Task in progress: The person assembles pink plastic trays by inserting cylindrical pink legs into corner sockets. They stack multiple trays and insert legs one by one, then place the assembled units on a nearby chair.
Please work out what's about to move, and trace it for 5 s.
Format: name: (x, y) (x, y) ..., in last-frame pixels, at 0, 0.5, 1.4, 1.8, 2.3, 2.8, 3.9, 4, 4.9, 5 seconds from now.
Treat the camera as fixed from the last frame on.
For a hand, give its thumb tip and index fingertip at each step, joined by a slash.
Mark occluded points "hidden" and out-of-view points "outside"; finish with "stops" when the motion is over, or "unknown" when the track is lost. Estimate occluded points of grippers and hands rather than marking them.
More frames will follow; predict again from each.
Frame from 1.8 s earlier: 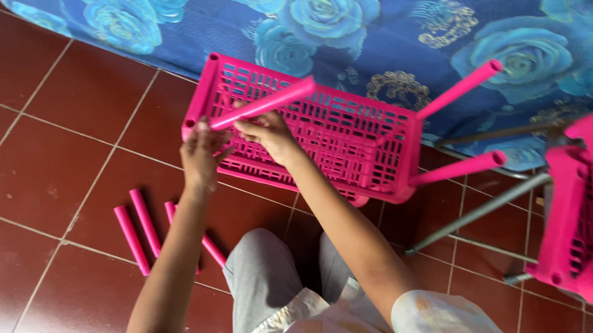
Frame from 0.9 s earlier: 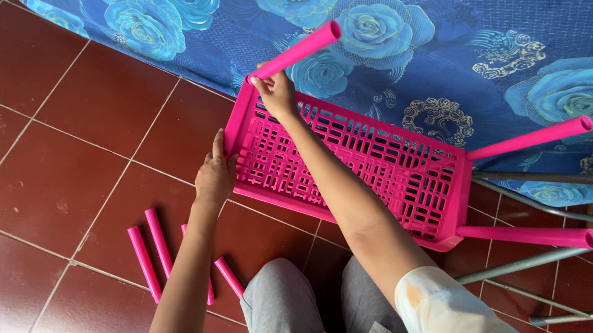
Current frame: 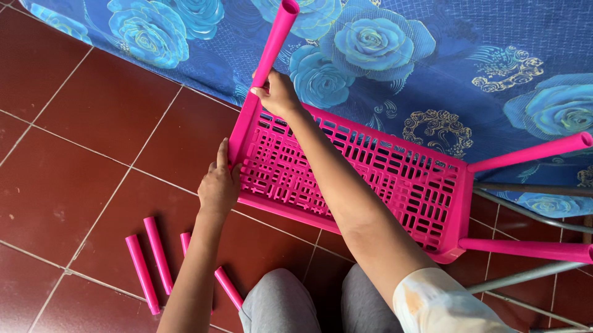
pink plastic leg: (275, 44) (254, 47) (256, 51) (256, 45) stops
pink plastic leg: (230, 289) (230, 289) (230, 289) (230, 289) (231, 292) (211, 296) (270, 114) (262, 114) (211, 126) (212, 127)
pink two-tier tray rack: (352, 176) (353, 176) (356, 184) (359, 195) (359, 195) (359, 195) (354, 175) stops
left hand: (241, 164)/(222, 138) (241, 166)/(223, 140) (242, 168)/(222, 142) (227, 175)/(187, 154) (237, 257)/(210, 245) (205, 256)/(196, 248) (236, 166)/(213, 142) (235, 165)/(214, 142) (230, 165)/(223, 157) (229, 165)/(223, 158)
right hand: (252, 88)/(256, 76) (252, 92)/(257, 87) (246, 94)/(260, 92) (246, 139)/(256, 120) (279, 229)/(275, 222) (263, 261)/(265, 229) (232, 133)/(236, 121) (228, 138)/(231, 125) (216, 153)/(221, 133) (215, 151)/(224, 136)

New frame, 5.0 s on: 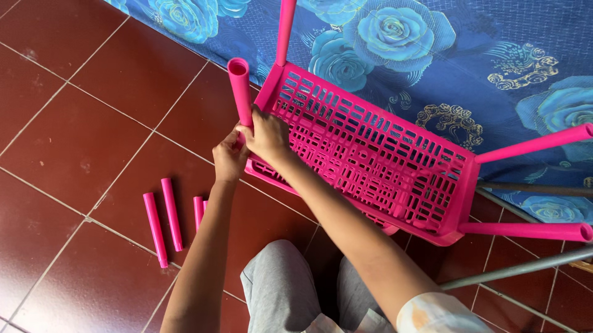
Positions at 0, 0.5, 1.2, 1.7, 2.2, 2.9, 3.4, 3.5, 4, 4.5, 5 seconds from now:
pink plastic leg: (242, 98) (240, 102) (268, 108) stops
pink slotted tray: hidden hidden outside outside outside outside outside outside (584, 130) (451, 20) outside
pink two-tier tray rack: (361, 155) (363, 160) (377, 181) stops
left hand: (249, 142)/(244, 135) (248, 144)/(243, 133) (308, 175)/(291, 142) (509, 250)/(514, 237) (590, 276)/(587, 251) outside outside outside (425, 112)/(447, 102) (419, 189)/(506, 115) (428, 104)/(433, 93)
right hand: (238, 126)/(248, 113) (236, 130)/(249, 119) (367, 190)/(379, 162) outside outside outside outside outside outside outside outside

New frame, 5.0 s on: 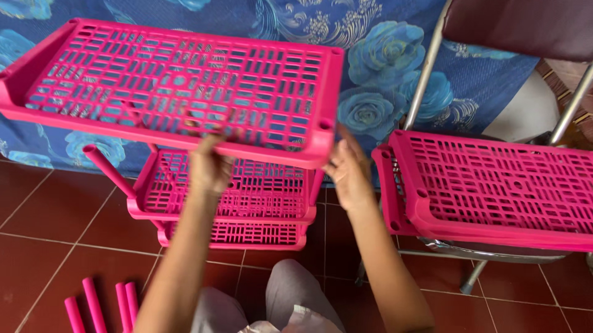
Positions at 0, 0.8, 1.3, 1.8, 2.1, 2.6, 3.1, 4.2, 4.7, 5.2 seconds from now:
pink slotted tray: (179, 83) (183, 117) (196, 130) (176, 130) (177, 133) (170, 139) (163, 143) (148, 144) (151, 147) (153, 142)
left hand: (220, 135)/(225, 129) (220, 150)/(221, 146) (232, 161)/(229, 156) (211, 165)/(208, 155) (208, 167)/(208, 163) (213, 172)/(215, 202) (271, 139)/(258, 121) (283, 146)/(278, 131) (281, 152)/(279, 134) (270, 162)/(271, 148)
right hand: (342, 146)/(337, 130) (296, 165)/(292, 160) (300, 165)/(299, 158) (312, 140)/(323, 122) (292, 132)/(302, 115) (282, 127)/(296, 109) (277, 136)/(290, 118) (278, 140)/(280, 128) (277, 140)/(281, 127) (284, 141)/(294, 128)

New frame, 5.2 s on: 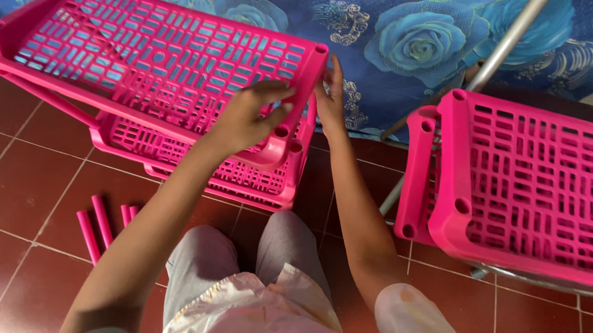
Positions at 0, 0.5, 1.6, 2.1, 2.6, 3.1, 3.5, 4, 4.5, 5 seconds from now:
pink plastic leg: (51, 100) (51, 100) (51, 100) (51, 100) (51, 100) (51, 100) (68, 149) (56, 173) (48, 170) (63, 169)
pink slotted tray: (158, 59) (145, 59) (157, 66) (156, 65) (206, 67) (240, 66) (209, 74) (184, 81) (181, 77) (195, 75)
pink two-tier tray rack: (199, 155) (199, 155) (199, 155) (199, 155) (196, 163) (207, 157) (208, 165) (164, 178) (131, 180) (136, 176)
left hand: (287, 111)/(293, 89) (260, 152)/(272, 124) (270, 166)/(285, 136) (251, 162)/(262, 132) (161, 136)/(121, 100) (110, 132)/(61, 99) (103, 122)/(89, 100) (111, 147)/(105, 132) (109, 128)/(108, 113) (129, 130)/(125, 111)
right hand: (315, 78)/(332, 58) (291, 152)/(305, 124) (289, 141)/(308, 114) (289, 149)/(282, 129) (344, 137)/(345, 121) (372, 122)/(387, 102) (195, 150)/(175, 127) (117, 153)/(96, 136) (119, 153)/(95, 131) (130, 156)/(111, 134)

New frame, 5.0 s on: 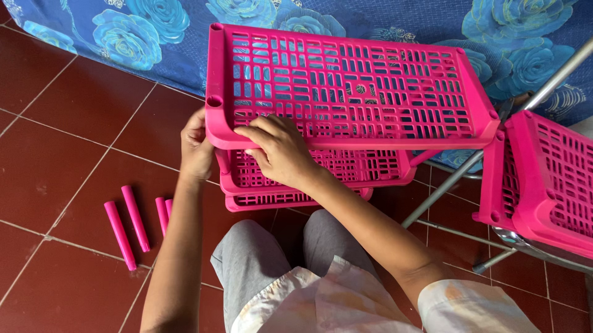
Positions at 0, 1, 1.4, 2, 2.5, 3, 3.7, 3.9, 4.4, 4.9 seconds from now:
pink plastic leg: (222, 161) hidden hidden hidden hidden hidden hidden hidden hidden (207, 133)
pink slotted tray: (359, 90) (368, 102) (368, 103) (370, 103) (355, 95) (357, 99) (353, 101) (354, 101) (343, 97) (329, 88)
pink two-tier tray rack: (317, 172) (314, 173) (308, 177) (312, 177) (305, 170) (315, 176) (314, 181) (314, 179) (303, 176) (298, 165)
left hand: (221, 126)/(217, 107) (235, 73)/(237, 59) (241, 70)/(240, 55) (243, 70)/(237, 54) (219, 119)/(227, 110) (228, 154)/(218, 131) (226, 147)/(198, 122) (219, 148)/(201, 117) (215, 134)/(192, 110) (177, 92)/(164, 81)
right hand: (247, 152)/(238, 130) (218, 75)/(232, 57) (222, 79)/(235, 64) (224, 82)/(233, 56) (235, 124)/(225, 83) (247, 168)/(221, 150) (239, 171)/(217, 156) (242, 171)/(221, 151) (328, 154)/(339, 118) (373, 151)/(371, 136)

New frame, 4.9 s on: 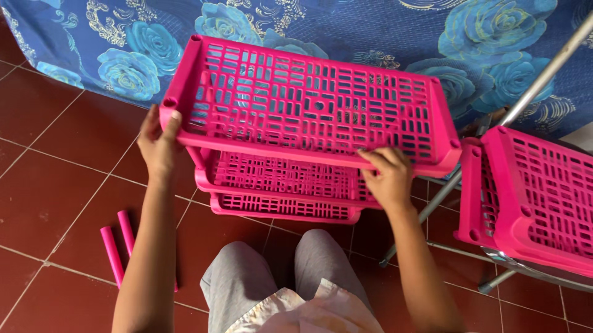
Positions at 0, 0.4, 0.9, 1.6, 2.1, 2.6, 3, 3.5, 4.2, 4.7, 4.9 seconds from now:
pink slotted tray: (318, 106) (311, 106) (308, 103) (376, 140) stops
pink two-tier tray rack: (287, 182) (286, 181) (281, 182) (272, 193) stops
bunch of pink plastic legs: (128, 248) (128, 248) (128, 248) (128, 248) (146, 267) (152, 271) (173, 259) (155, 266) (119, 264) (91, 187) (81, 99)
pink plastic leg: hidden hidden hidden hidden hidden hidden hidden hidden (201, 194) (271, 92) (283, 12)
left hand: (173, 115)/(161, 105) (158, 84)/(157, 93) (167, 126)/(156, 117) (162, 231)/(120, 240) (177, 249)/(140, 255) (172, 275)/(142, 276) (211, 264)/(186, 267) (181, 247)/(186, 242) (196, 205)/(197, 198) (158, 137)/(159, 140) (129, 76)/(133, 79)
right hand: (364, 166)/(360, 151) (335, 173)/(341, 157) (329, 172)/(333, 160) (252, 233)/(247, 232) (258, 250)/(253, 249) (266, 255)/(260, 254) (264, 256)/(258, 255) (255, 255)/(249, 246) (235, 231)/(240, 218) (242, 158)/(244, 119) (236, 50)/(237, 40)

